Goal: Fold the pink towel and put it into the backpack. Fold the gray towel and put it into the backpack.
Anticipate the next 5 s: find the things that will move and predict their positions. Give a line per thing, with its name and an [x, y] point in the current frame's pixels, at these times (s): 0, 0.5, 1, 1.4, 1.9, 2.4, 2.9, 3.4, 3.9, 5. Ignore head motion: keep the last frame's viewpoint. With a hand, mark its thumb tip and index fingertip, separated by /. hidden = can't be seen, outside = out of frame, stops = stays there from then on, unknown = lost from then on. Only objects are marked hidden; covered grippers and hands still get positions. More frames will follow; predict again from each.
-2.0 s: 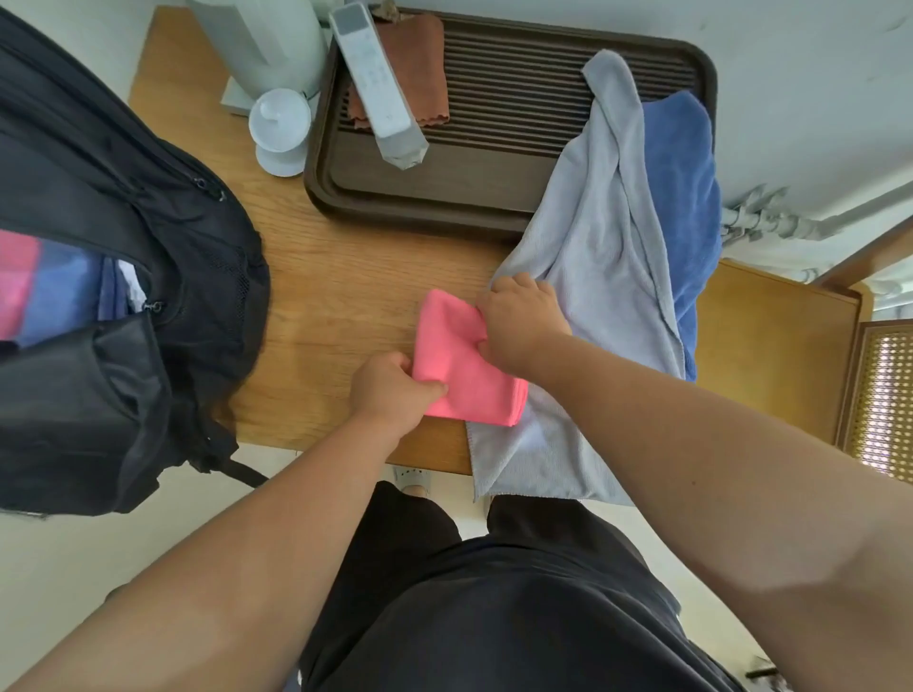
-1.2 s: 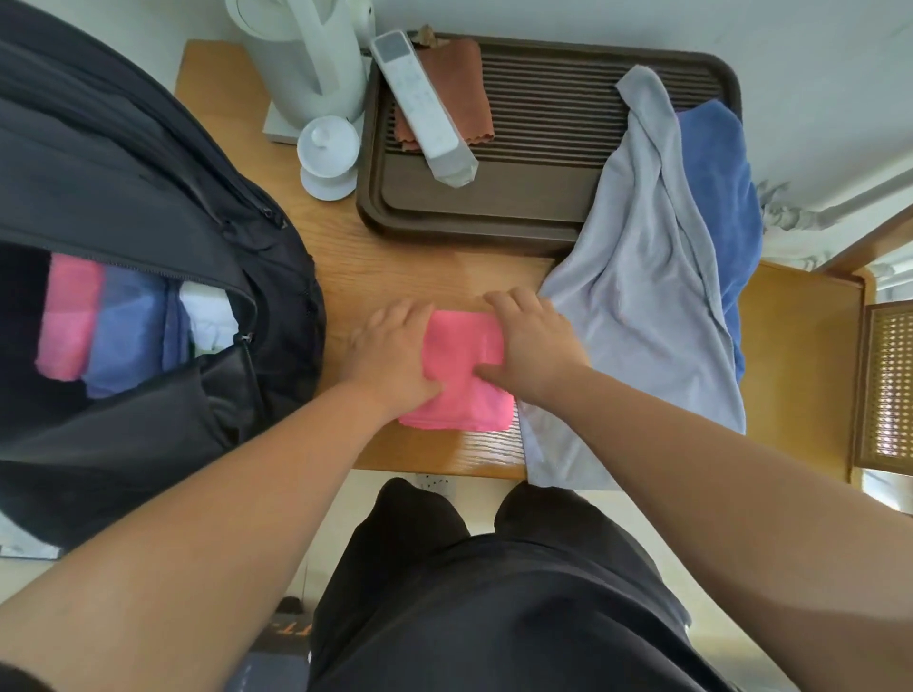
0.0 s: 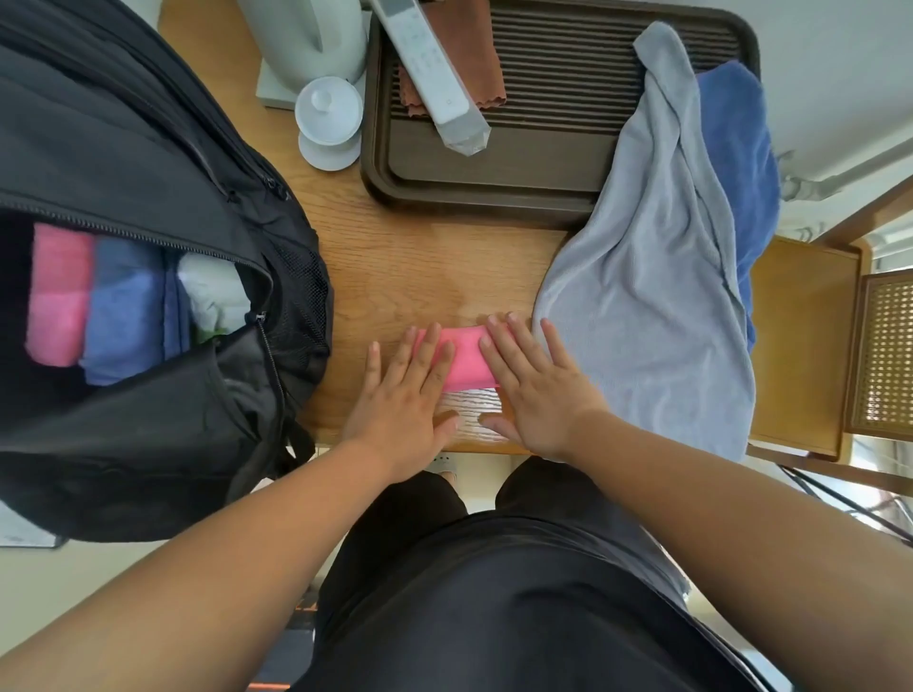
pink towel: [465, 358] [455, 359] [483, 371] [457, 353] [233, 397] [183, 323] [205, 319] [204, 325] [159, 324] [176, 301]
gray towel: [656, 274] [656, 274] [656, 274] [656, 274] [656, 274] [656, 274] [656, 274] [656, 274] [656, 274] [631, 294]
left hand: [462, 410]/[442, 336] [454, 388]/[445, 331] [472, 381]/[454, 366] [457, 383]/[446, 352] [95, 380]/[53, 445] [90, 483]/[13, 505] [42, 476]/[7, 491] [95, 482]/[51, 502] [37, 474]/[46, 460] [566, 378]/[535, 363]
right hand: [482, 413]/[489, 336] [464, 358]/[468, 303] [489, 385]/[493, 348] [470, 339]/[485, 278] [174, 359]/[198, 339] [138, 300]/[149, 239] [158, 274]/[208, 251] [218, 358]/[174, 292] [127, 340]/[134, 280] [652, 426]/[652, 372]

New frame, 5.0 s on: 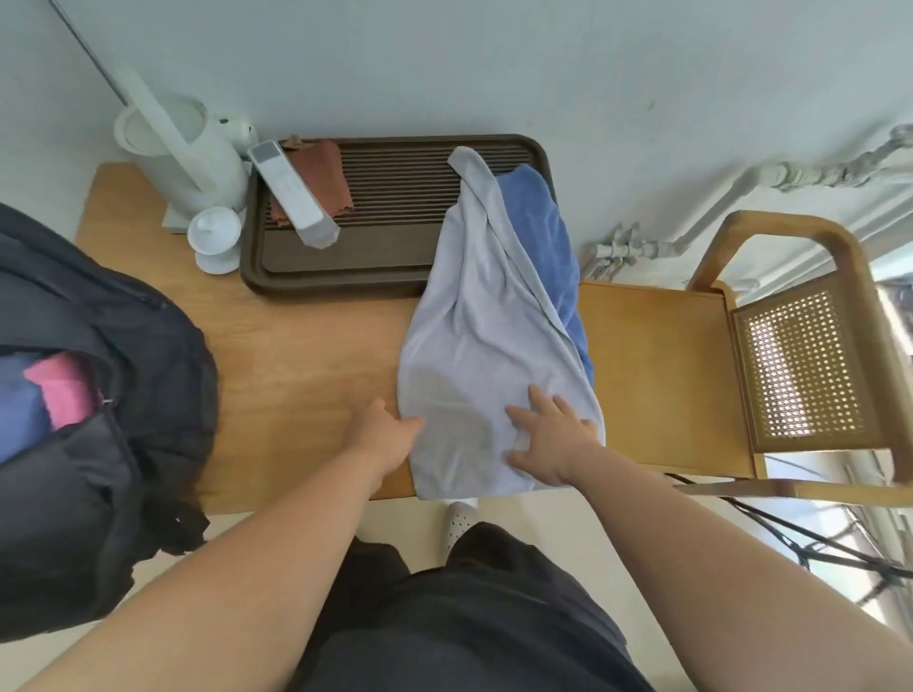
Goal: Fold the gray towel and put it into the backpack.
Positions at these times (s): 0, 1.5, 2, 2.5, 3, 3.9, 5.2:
gray towel: [488, 342] [352, 314] [288, 405] [275, 418] [319, 431] [365, 453] [449, 411]
left hand: [421, 416]/[400, 409] [221, 195]/[192, 224] [168, 265]/[139, 267] [70, 254]/[72, 314] [87, 304]/[108, 336] [286, 377]/[314, 382] [311, 312]/[319, 330]
right hand: [504, 450]/[507, 404] [318, 261]/[356, 259] [279, 396]/[330, 380] [353, 437]/[357, 442] [499, 478]/[494, 493] [476, 470]/[477, 479] [571, 306]/[570, 323]

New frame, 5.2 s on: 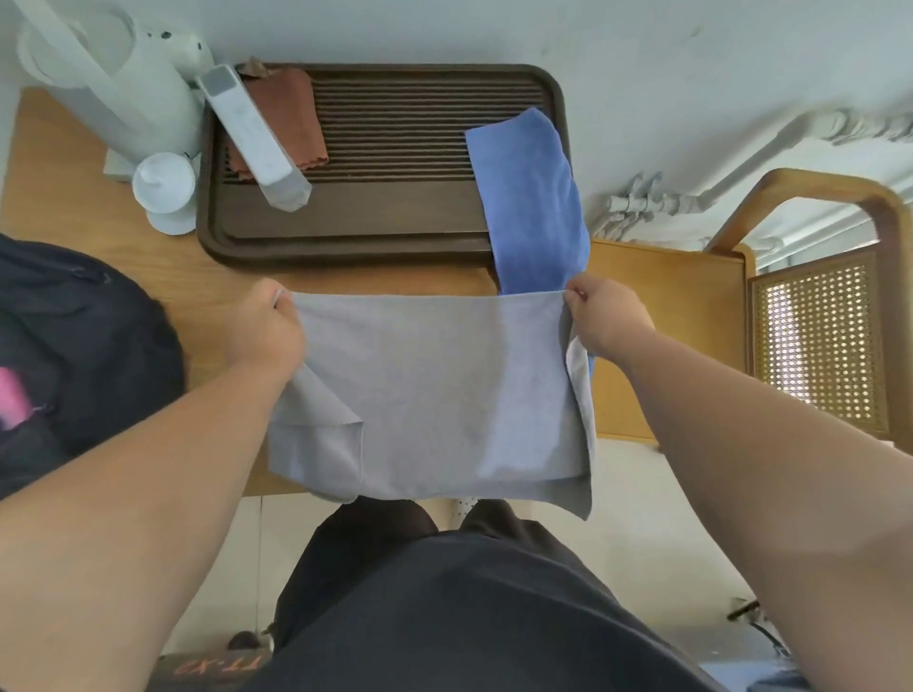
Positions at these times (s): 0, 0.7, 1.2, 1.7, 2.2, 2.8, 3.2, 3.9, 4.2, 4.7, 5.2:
gray towel: [435, 395] [445, 388] [456, 391] [453, 398] [437, 382] [405, 391] [401, 384] [393, 380] [381, 390] [316, 427] [427, 398]
left hand: [278, 290]/[289, 310] [447, 418]/[429, 351] [429, 439]/[403, 371] [372, 488]/[343, 435] [344, 489]/[294, 431] [218, 427]/[228, 444] [249, 422]/[230, 419] [253, 428]/[237, 419] [232, 441]/[210, 456] [224, 497]/[204, 488] [401, 480]/[394, 474]
right hand: [576, 290]/[573, 310] [603, 321]/[596, 317] [527, 454]/[532, 386] [516, 472]/[505, 392] [419, 484]/[409, 420] [409, 479]/[404, 417] [353, 428]/[363, 385] [280, 417]/[276, 390] [253, 350]/[259, 350] [232, 300]/[226, 273] [397, 330]/[395, 302]

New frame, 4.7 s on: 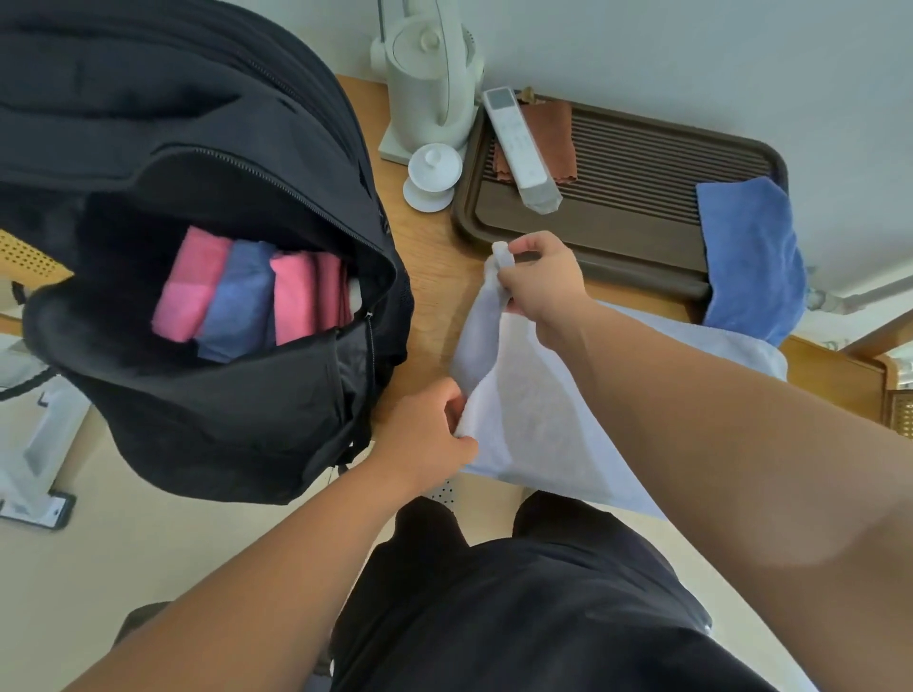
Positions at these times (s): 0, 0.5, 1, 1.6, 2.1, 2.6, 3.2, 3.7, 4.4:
gray towel: [564, 399] [639, 406] [673, 415] [667, 416] [632, 413] [578, 396] [548, 373] [561, 378] [578, 384]
left hand: [463, 440]/[453, 426] [605, 474]/[599, 467] [645, 481]/[643, 475] [620, 455]/[607, 456] [527, 444]/[522, 456] [472, 421]/[468, 418] [543, 412]/[531, 396] [581, 451]/[563, 447] [561, 458]/[570, 466]
right hand: [507, 272]/[509, 248] [619, 338]/[617, 313] [668, 315]/[657, 306] [663, 372]/[671, 329] [575, 347]/[542, 303] [502, 295]/[502, 290] [577, 349]/[580, 319] [621, 382]/[607, 347] [604, 308]/[603, 315]

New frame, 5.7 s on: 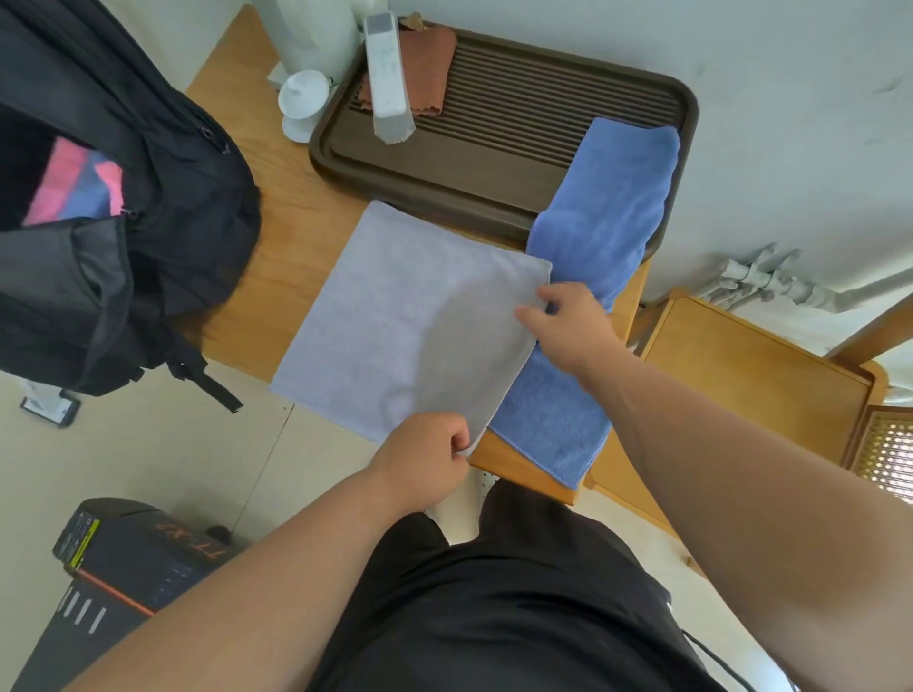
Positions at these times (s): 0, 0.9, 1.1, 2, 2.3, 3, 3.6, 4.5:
gray towel: [417, 328] [419, 333] [415, 333] [411, 329] [395, 339] [379, 347] [398, 330] [402, 330]
left hand: [459, 451]/[461, 454] [302, 373]/[275, 360] [293, 376]/[278, 356] [297, 391]/[317, 383] [275, 388]/[274, 397] [281, 296]/[276, 313] [332, 259]/[321, 258] [337, 302]/[327, 305]
right hand: [519, 308]/[538, 330] [458, 397]/[474, 393] [404, 477]/[433, 427] [449, 457]/[435, 430] [450, 453]/[435, 429] [471, 366]/[481, 377] [503, 318]/[501, 295] [357, 348]/[401, 290]

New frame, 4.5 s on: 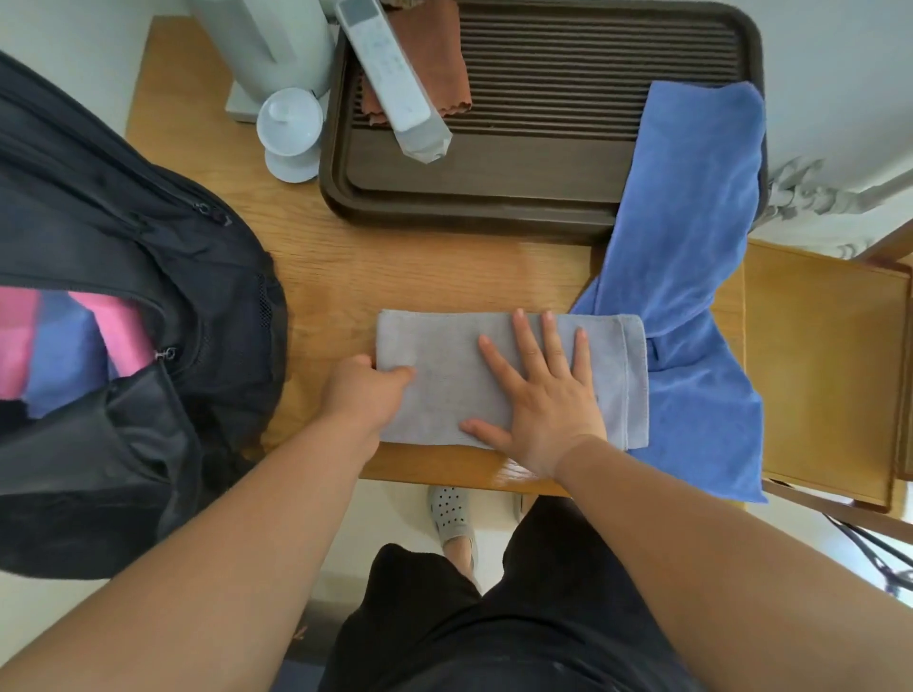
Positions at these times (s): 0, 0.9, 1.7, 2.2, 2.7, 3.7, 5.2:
gray towel: [502, 377] [575, 382] [591, 376] [582, 369] [575, 375] [510, 391] [478, 401]
left hand: [412, 365]/[400, 370] [557, 369]/[555, 317] [585, 440]/[532, 385] [526, 438]/[526, 433] [536, 424]/[513, 426] [443, 354]/[450, 331] [455, 453]/[448, 381]
right hand: [466, 415]/[487, 332] [635, 355]/[614, 340] [634, 359]/[625, 338] [585, 423]/[551, 372] [582, 430]/[549, 376] [537, 350]/[530, 323] [524, 415]/[513, 381]

